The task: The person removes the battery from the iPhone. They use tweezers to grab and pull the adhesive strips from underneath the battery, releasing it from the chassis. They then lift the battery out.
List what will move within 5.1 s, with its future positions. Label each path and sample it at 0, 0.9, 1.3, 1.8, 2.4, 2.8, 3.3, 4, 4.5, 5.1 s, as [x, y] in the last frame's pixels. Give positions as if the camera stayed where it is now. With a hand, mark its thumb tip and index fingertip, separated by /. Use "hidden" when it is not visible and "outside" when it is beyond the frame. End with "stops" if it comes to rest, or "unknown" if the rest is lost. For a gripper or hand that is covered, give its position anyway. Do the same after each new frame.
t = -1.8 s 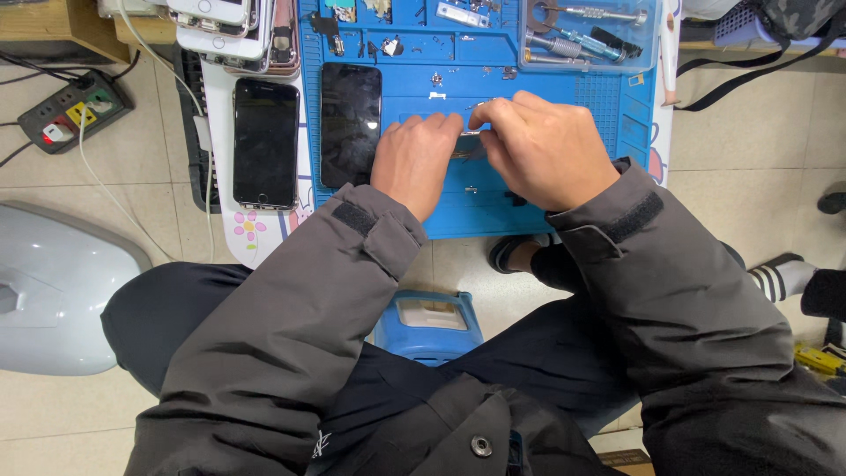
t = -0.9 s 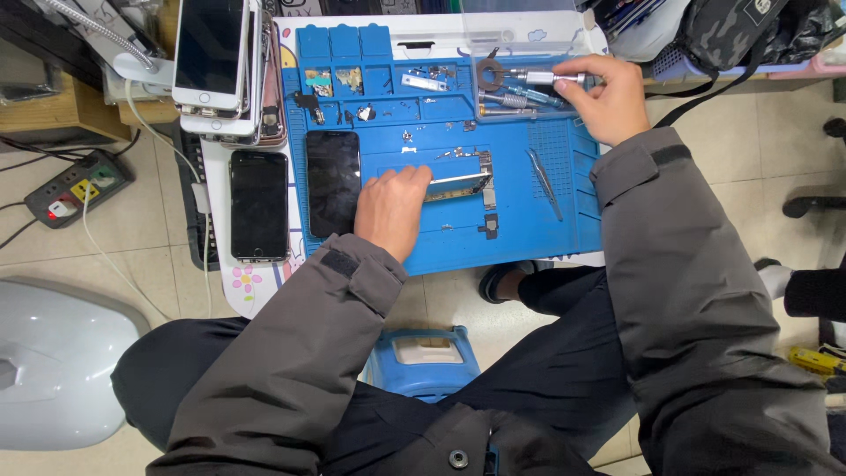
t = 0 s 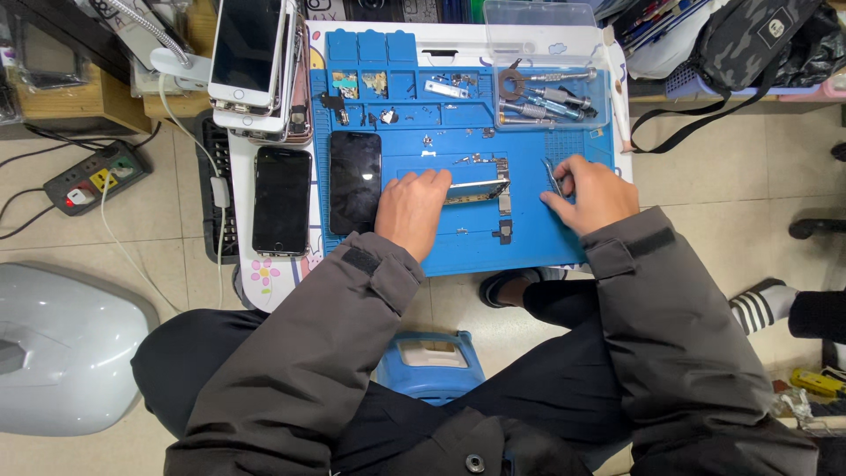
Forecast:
curved metal tweezers: [555, 185] [538, 220] [543, 189] [477, 199] [473, 200] [525, 160] [478, 117] [474, 119] [515, 111] [521, 209]
right hand: [552, 195]/[559, 180] [538, 212]/[546, 202] [536, 196]/[542, 184] [482, 203]/[481, 198] [481, 200]/[479, 200] [509, 157]/[506, 157] [474, 112]/[475, 111] [475, 119]/[471, 115] [519, 120]/[498, 124] [498, 214]/[499, 205]

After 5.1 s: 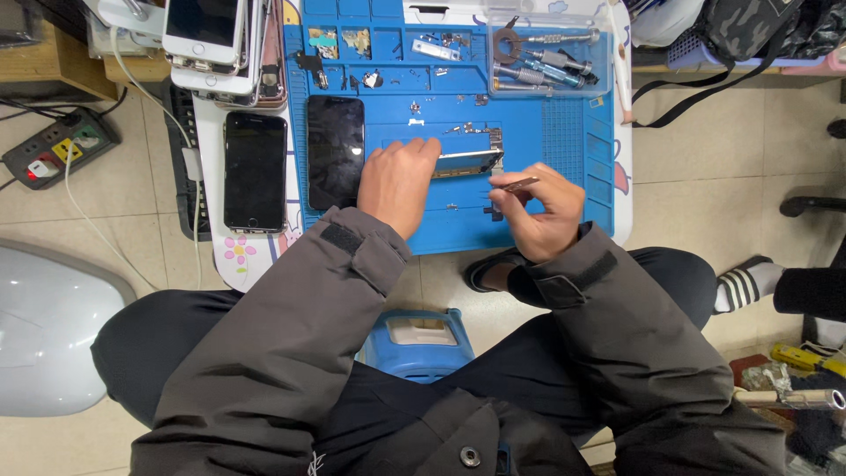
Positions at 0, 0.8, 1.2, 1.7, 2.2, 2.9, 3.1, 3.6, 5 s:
curved metal tweezers: [516, 184] [476, 180] [477, 180] [477, 188] [480, 187] [508, 68] stops
left hand: [415, 168]/[431, 146] [418, 168]/[432, 146] [419, 169]/[433, 147] [421, 167]/[433, 147] [420, 168]/[433, 146] [407, 170]/[425, 167] stops
right hand: [490, 189]/[491, 179] [458, 175]/[458, 174] [459, 175]/[456, 172] [462, 185]/[458, 186] [465, 184]/[461, 185] [486, 62]/[492, 64] stops

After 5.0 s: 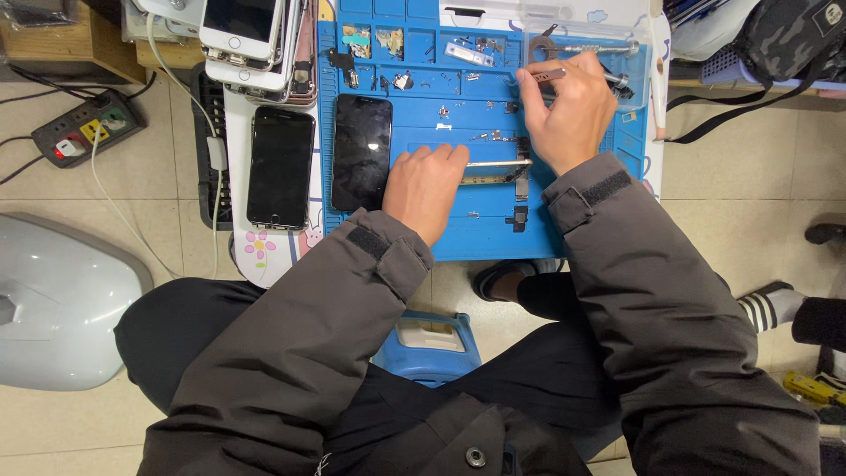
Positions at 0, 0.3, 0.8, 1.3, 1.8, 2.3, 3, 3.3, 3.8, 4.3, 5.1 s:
curved metal tweezers: [542, 77] [542, 74] [590, 140] [516, 209] [513, 208] [513, 208] [570, 82] [538, 77] [530, 78] [534, 76] [534, 71]
left hand: [433, 175]/[451, 174] [432, 175]/[451, 174] [442, 174]/[457, 158] [444, 176]/[460, 154] [445, 176]/[460, 153] [445, 177]/[460, 153] [435, 175]/[453, 170] stops
right hand: [523, 69]/[526, 71] [523, 70]/[526, 70] [564, 125]/[557, 129] [499, 203]/[495, 202] [497, 200]/[493, 202] [498, 199]/[492, 201] [547, 77]/[544, 85] [515, 75]/[517, 72] [512, 72]/[514, 69] stops

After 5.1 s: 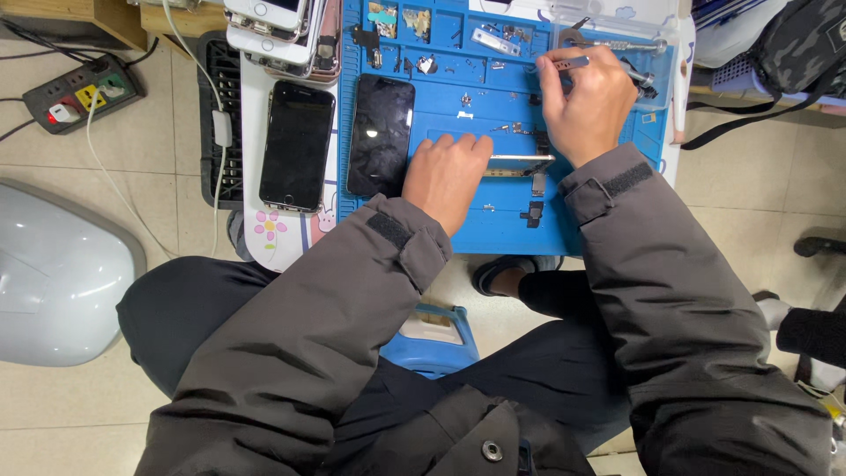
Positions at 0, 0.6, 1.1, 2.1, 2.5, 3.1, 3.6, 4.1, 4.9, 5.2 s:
gold iPhone rear housing: [504, 165] [504, 165] [503, 165] [496, 167] [500, 172] [524, 122] [512, 140] [510, 166] [497, 147] [503, 158]
curved metal tweezers: [564, 63] [564, 65] [571, 70] [604, 183] [604, 178] stops
blue precision screwdriver: [614, 82] [614, 82] [614, 82] [614, 82] [614, 82] [614, 82] [614, 82] [612, 67] [605, 75] [642, 54]
left hand: [453, 168]/[473, 163] [453, 167]/[472, 164] [453, 169]/[473, 165] [458, 167]/[477, 153] [459, 168]/[480, 151] [540, 163]/[524, 148] [485, 161]/[475, 194] [512, 173]/[505, 156] [471, 172]/[488, 142] [469, 161]/[493, 154]
right hand: [544, 57]/[546, 61] [545, 57]/[547, 57] [549, 62]/[551, 62] [598, 209]/[598, 181] [537, 182]/[539, 163] [545, 165]/[545, 169] [553, 160]/[559, 179] [635, 79]/[634, 81] [633, 84]/[638, 78] [699, 40]/outside

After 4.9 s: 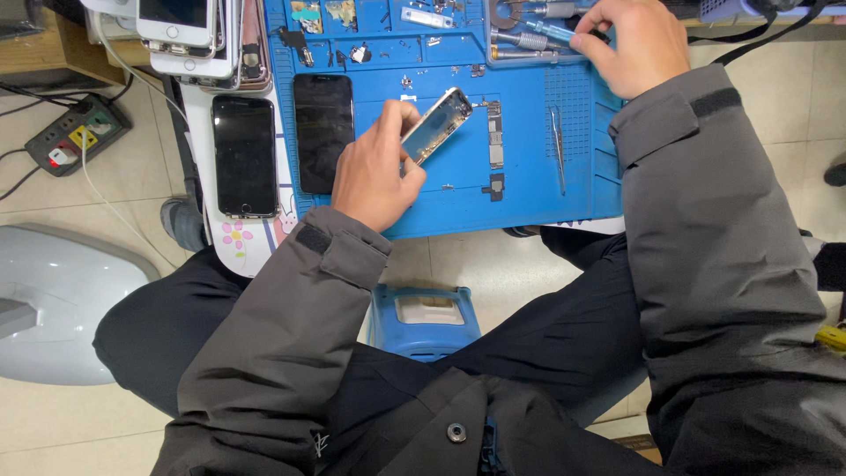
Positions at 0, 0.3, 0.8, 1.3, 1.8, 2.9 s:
gold iPhone rear housing: [430, 131] [439, 140] [436, 151] [422, 149] [411, 152] [411, 152]
blue precision screwdriver: [555, 32] [578, 4] [559, 84] [492, 119] [443, 141] [443, 142]
left hand: [411, 159]/[418, 127] [408, 149]/[427, 139] [407, 154]/[427, 145] [388, 161]/[408, 133] [393, 157]/[401, 137] [386, 150]/[402, 136]
right hand: [577, 38]/[581, 30] outside [536, 81]/[546, 79] [479, 102]/[482, 109] [413, 141]/[423, 144] [412, 144]/[420, 146]

